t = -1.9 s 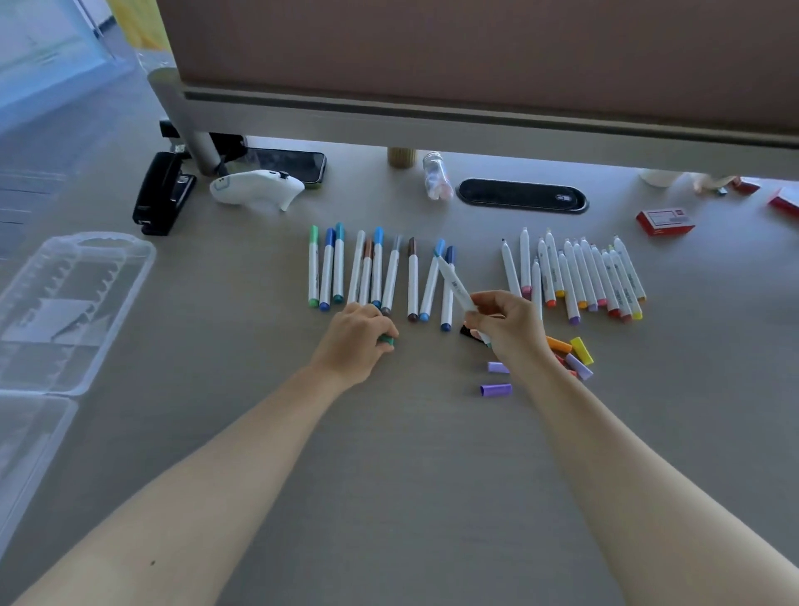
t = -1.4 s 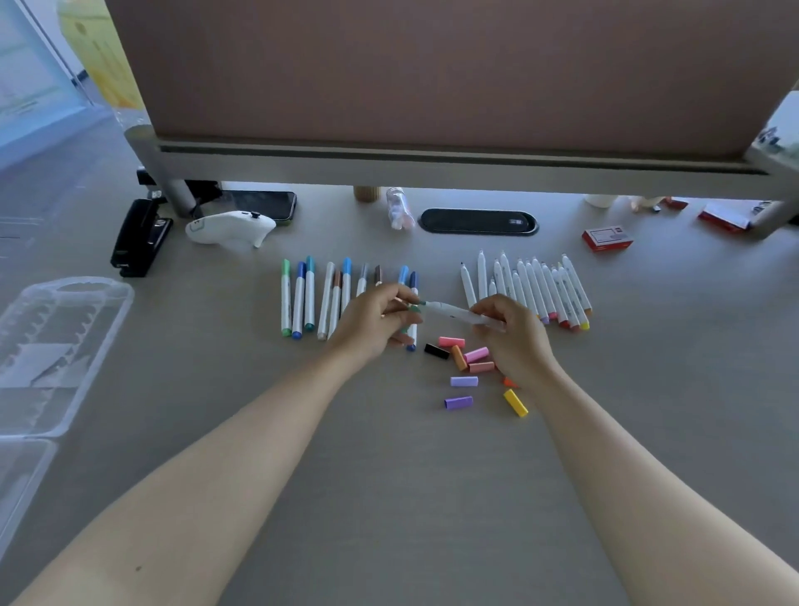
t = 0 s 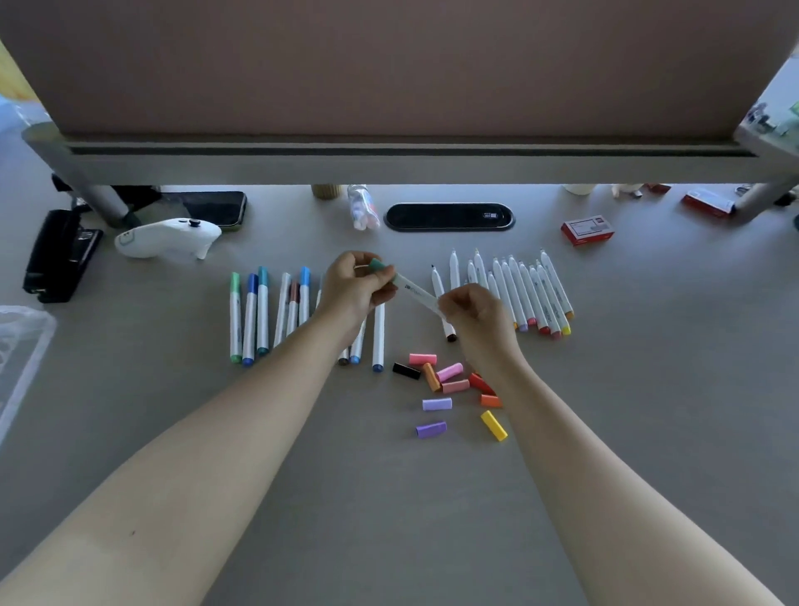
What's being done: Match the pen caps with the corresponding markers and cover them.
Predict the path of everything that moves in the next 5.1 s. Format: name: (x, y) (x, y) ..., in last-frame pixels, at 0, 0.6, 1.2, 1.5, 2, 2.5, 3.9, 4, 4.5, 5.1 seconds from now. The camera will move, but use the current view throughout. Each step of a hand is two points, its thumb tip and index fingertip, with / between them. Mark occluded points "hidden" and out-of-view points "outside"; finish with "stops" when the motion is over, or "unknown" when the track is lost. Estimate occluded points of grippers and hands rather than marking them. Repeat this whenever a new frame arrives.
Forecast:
white marker with teal end: (418, 294) (396, 319) (390, 321) stops
teal cap: (378, 266) (389, 266) (393, 288) stops
white marker with black end: (442, 300) (434, 294) (449, 290) (450, 313) (457, 325) (454, 323) (397, 302) (396, 301) (385, 310) (414, 346)
black cap: (406, 371) (406, 371) (412, 372) (408, 369) (396, 320) (386, 306) (395, 265) (394, 267) (385, 280) (390, 287)
white marker with pink end: (454, 272) (454, 272) (454, 272) (454, 272) (454, 272) (454, 272) (454, 272) (454, 272) (422, 288) (468, 284)
left hand: (389, 267)/(381, 259) (399, 273)/(396, 260) (407, 357)/(406, 336) (412, 365)/(409, 351) (400, 323)/(405, 310) (383, 299)/(389, 291) (403, 269)/(394, 253) (403, 272)/(393, 254) (396, 286)/(382, 267) (420, 314)/(411, 294)
right hand: (442, 300)/(438, 302) (441, 303)/(449, 299) (449, 307)/(457, 300) (454, 325)/(458, 317) (466, 328)/(459, 318) (467, 323)/(461, 315) (453, 280)/(459, 270) (443, 282)/(454, 270) (454, 298)/(448, 289) (463, 317)/(466, 304)

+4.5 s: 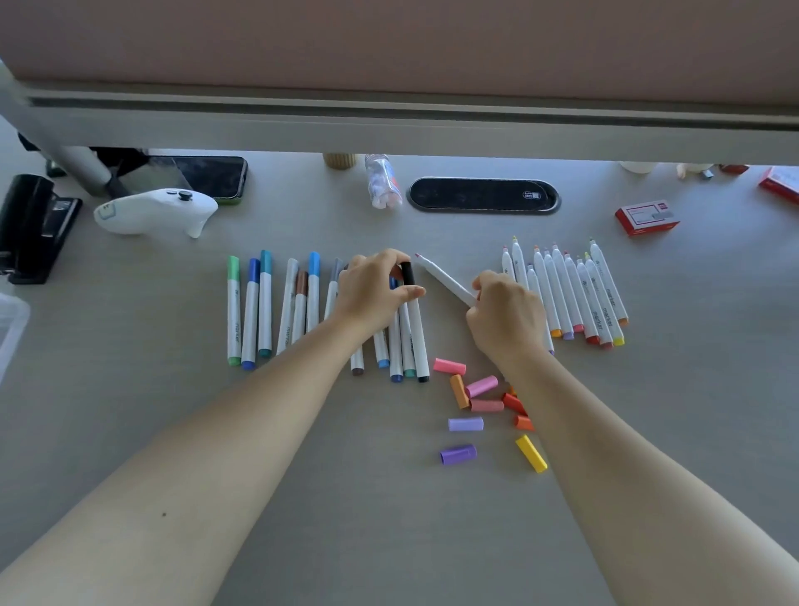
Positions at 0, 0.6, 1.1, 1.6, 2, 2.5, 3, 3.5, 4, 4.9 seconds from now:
white marker with black end: (416, 327) (440, 365) stops
black cap: (407, 272) (413, 281) (419, 288) stops
white marker with pink end: (449, 281) (510, 285) (563, 326) (519, 326) (498, 332) (500, 310) (451, 313) (442, 321) (448, 345) (448, 345)
pink cap: (482, 385) (482, 385) (485, 379) (448, 304) (447, 308) (446, 282) (422, 253) (433, 263) (432, 279) (432, 279)
white marker with pale lavender end: (525, 361) (525, 361) (525, 361) (525, 361) (525, 361) (525, 361) (525, 361) (517, 330) (583, 348) (653, 410)
left hand: (420, 280)/(404, 255) (449, 317)/(439, 291) (496, 366)/(481, 354) (440, 286)/(446, 280) (438, 290)/(435, 289) (450, 268)/(440, 268) (434, 264)/(422, 236) (443, 275)/(430, 240) (468, 347)/(467, 325) (504, 396)/(494, 373)
right hand: (488, 296)/(479, 284) (501, 323)/(505, 308) (546, 351)/(543, 342) (532, 348)/(530, 331) (518, 346)/(513, 331) (505, 317)/(502, 304) (501, 338)/(517, 317) (511, 332)/(518, 300) (537, 341)/(543, 324) (571, 367)/(590, 356)

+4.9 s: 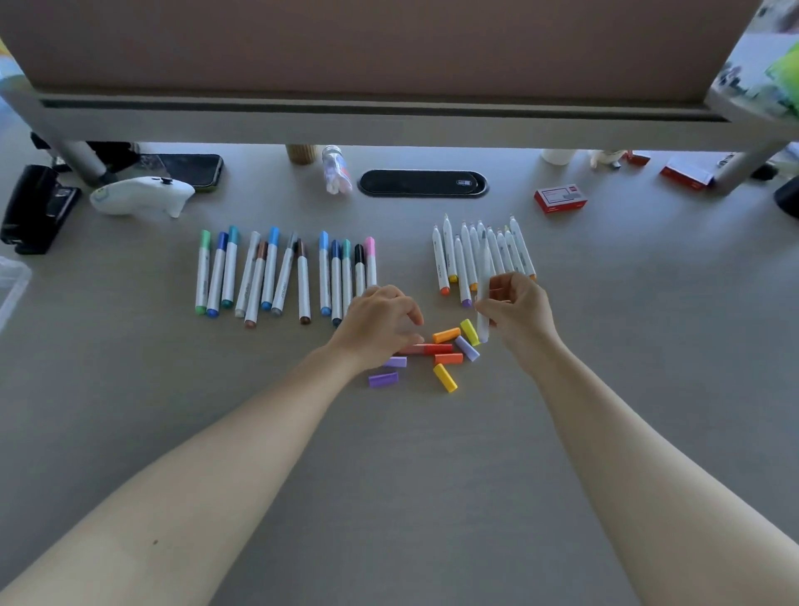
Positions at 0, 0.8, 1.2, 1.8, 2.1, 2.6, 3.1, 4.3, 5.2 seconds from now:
white marker with pale lavender end: (483, 290) (521, 311) (497, 296) (436, 290) (413, 283) (398, 259) (387, 279) (425, 281) (425, 281)
pale lavender cap: (466, 349) (473, 357) (441, 290) (386, 275) (374, 267) (359, 212) (376, 226) (413, 244) (413, 244)
white marker with red-orange end: (439, 260) (439, 260) (439, 260) (439, 260) (439, 260) (439, 260) (439, 260) (491, 276) (504, 293)
left hand: (422, 330)/(418, 316) (482, 345)/(473, 337) (451, 292)/(447, 292) (402, 274)/(399, 269) (391, 270)/(387, 265) (369, 216)/(357, 204) (382, 232)/(375, 223) (432, 335)/(432, 328) (451, 364)/(448, 347)
right hand: (476, 304)/(483, 289) (513, 323)/(516, 306) (488, 308)/(494, 294) (454, 302)/(443, 286) (431, 289)/(425, 279) (411, 257)/(403, 251) (433, 270)/(448, 263) (471, 305)/(473, 295) (482, 318)/(489, 307)

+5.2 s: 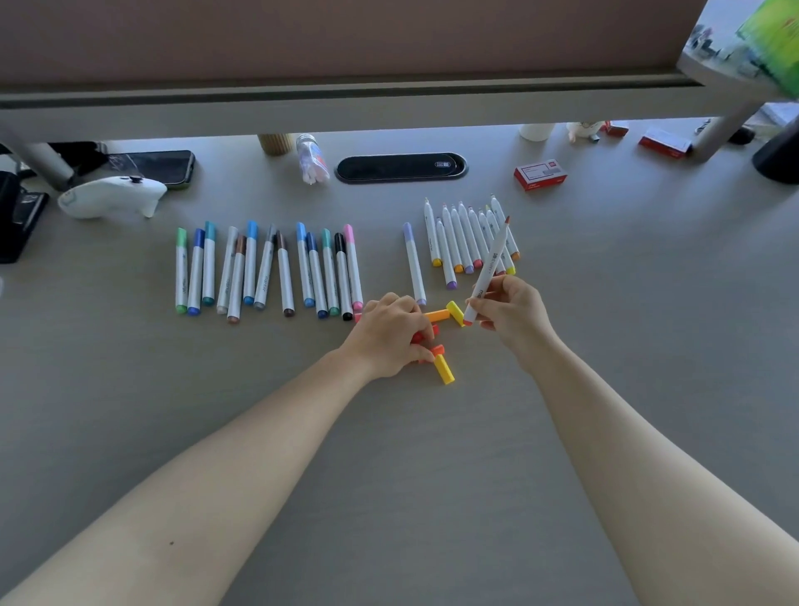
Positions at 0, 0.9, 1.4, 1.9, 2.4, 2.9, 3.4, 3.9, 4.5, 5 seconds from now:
white marker with red-orange end: (487, 271) (410, 278) (399, 269) (385, 250) (374, 256) (377, 271) (377, 275) stops
red-orange cap: (436, 351) (362, 253) (350, 255) (350, 238) (354, 219) (361, 230) (363, 242) stops
white marker with golden yellow end: (432, 232) (432, 232) (432, 232) (432, 232) (432, 232) (409, 235) (452, 234) (488, 269) (499, 278) (495, 290)
golden yellow cap: (443, 369) (443, 369) (443, 369) (443, 369) (443, 369) (443, 369) (443, 369) (443, 369) (445, 366) (438, 314)
left hand: (439, 346)/(435, 331) (357, 241)/(352, 242) (344, 237)/(338, 242) (354, 215)/(338, 224) (352, 202)/(353, 207) (367, 220)/(356, 219) (419, 294)/(418, 285) (449, 313)/(440, 297) (458, 372)/(462, 346) (449, 316)/(442, 308)
right hand: (467, 298)/(473, 287) (424, 290)/(419, 280) (420, 278)/(411, 273) (399, 260)/(394, 253) (430, 228)/(431, 221) (433, 240)/(430, 231) (454, 268)/(441, 252) (481, 294)/(481, 286) (494, 302)/(483, 287) (483, 310)/(493, 302)

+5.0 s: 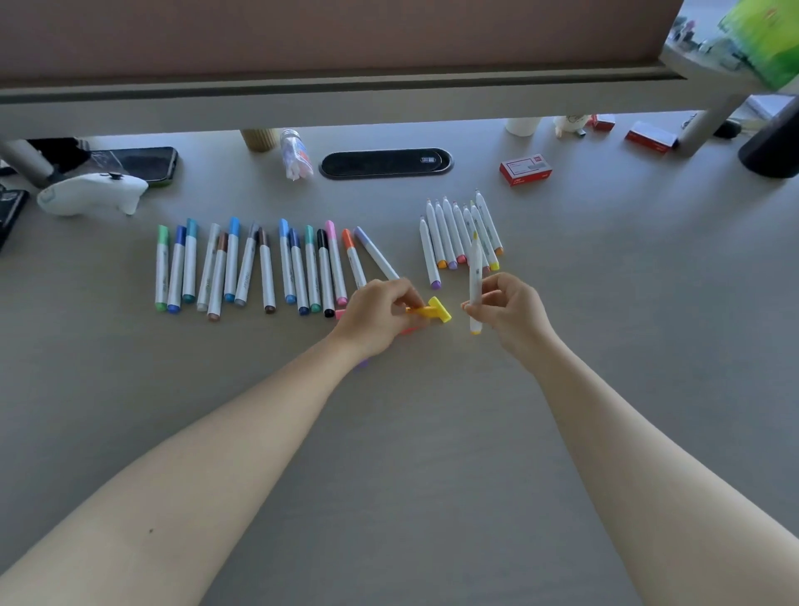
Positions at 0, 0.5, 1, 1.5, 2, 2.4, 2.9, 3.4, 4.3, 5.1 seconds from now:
white marker with golden yellow end: (476, 285) (432, 266) (411, 269) (391, 248) (362, 204) (361, 252) (358, 262) stops
golden yellow cap: (418, 310) (380, 255) (365, 252) (353, 235) (337, 191) (354, 217) (348, 231) stops
white marker with purple end: (429, 252) (429, 252) (429, 252) (429, 252) (429, 252) (429, 252) (406, 227) (404, 250) (388, 254) (378, 256)
purple cap: (352, 362) (352, 362) (352, 362) (352, 362) (352, 362) (352, 362) (352, 362) (352, 362) (338, 270) (333, 244)
left hand: (430, 312)/(423, 303) (382, 254)/(386, 251) (357, 236)/(356, 239) (358, 226)/(348, 229) (355, 190)/(343, 178) (368, 222)/(353, 205) (364, 232)/(345, 208) (372, 330)/(360, 323) (350, 278)/(349, 266) (331, 229)/(325, 233)
right hand: (464, 305)/(473, 297) (447, 282)/(446, 270) (433, 287)/(432, 274) (409, 265)/(411, 259) (389, 224)/(381, 229) (420, 253)/(431, 239) (407, 235)/(418, 219) (406, 263)/(402, 245) (404, 267)/(395, 252) (395, 263)/(386, 252)

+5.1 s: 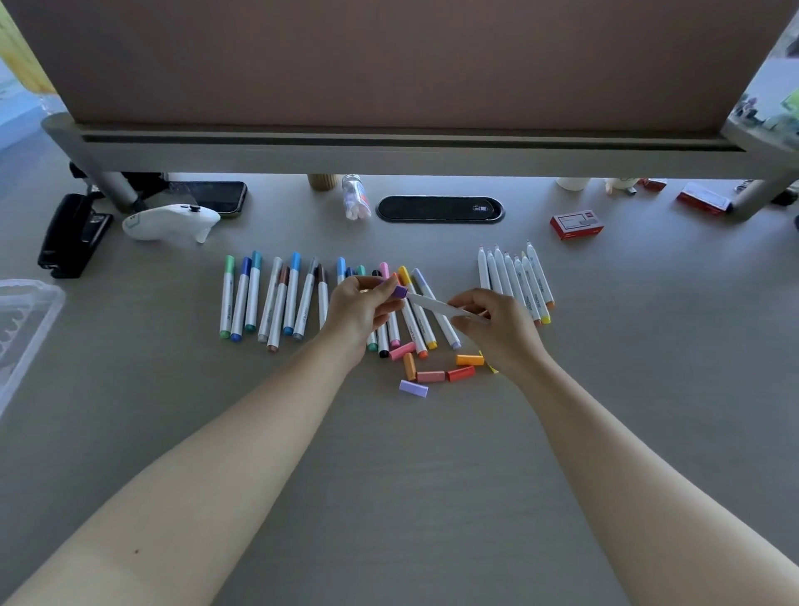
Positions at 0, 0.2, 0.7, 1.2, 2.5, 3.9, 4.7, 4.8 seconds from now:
white marker with purple end: (443, 309) (446, 303) (447, 262) (443, 288) (442, 313) stops
purple cap: (398, 292) (411, 291) (416, 239) (429, 247) (429, 275) stops
white marker with orange end: (483, 269) (483, 269) (483, 269) (483, 269) (506, 310) (450, 301) (455, 295) (451, 303)
orange cap: (469, 360) (469, 360) (469, 360) (469, 360) (469, 360) (409, 279) (427, 244) (431, 252)
left hand: (394, 276)/(390, 280) (408, 277)/(400, 279) (430, 240)/(419, 235) (440, 256)/(428, 230) (456, 344)/(451, 336) (406, 261)/(396, 267) (440, 246)/(428, 236) (443, 255)/(432, 243)
right hand: (454, 314)/(444, 301) (451, 307)/(445, 297) (459, 275)/(449, 263) (479, 289)/(486, 273) (497, 318)/(492, 320) (453, 317)/(461, 305) (484, 276)/(489, 271) (485, 289)/(500, 274)

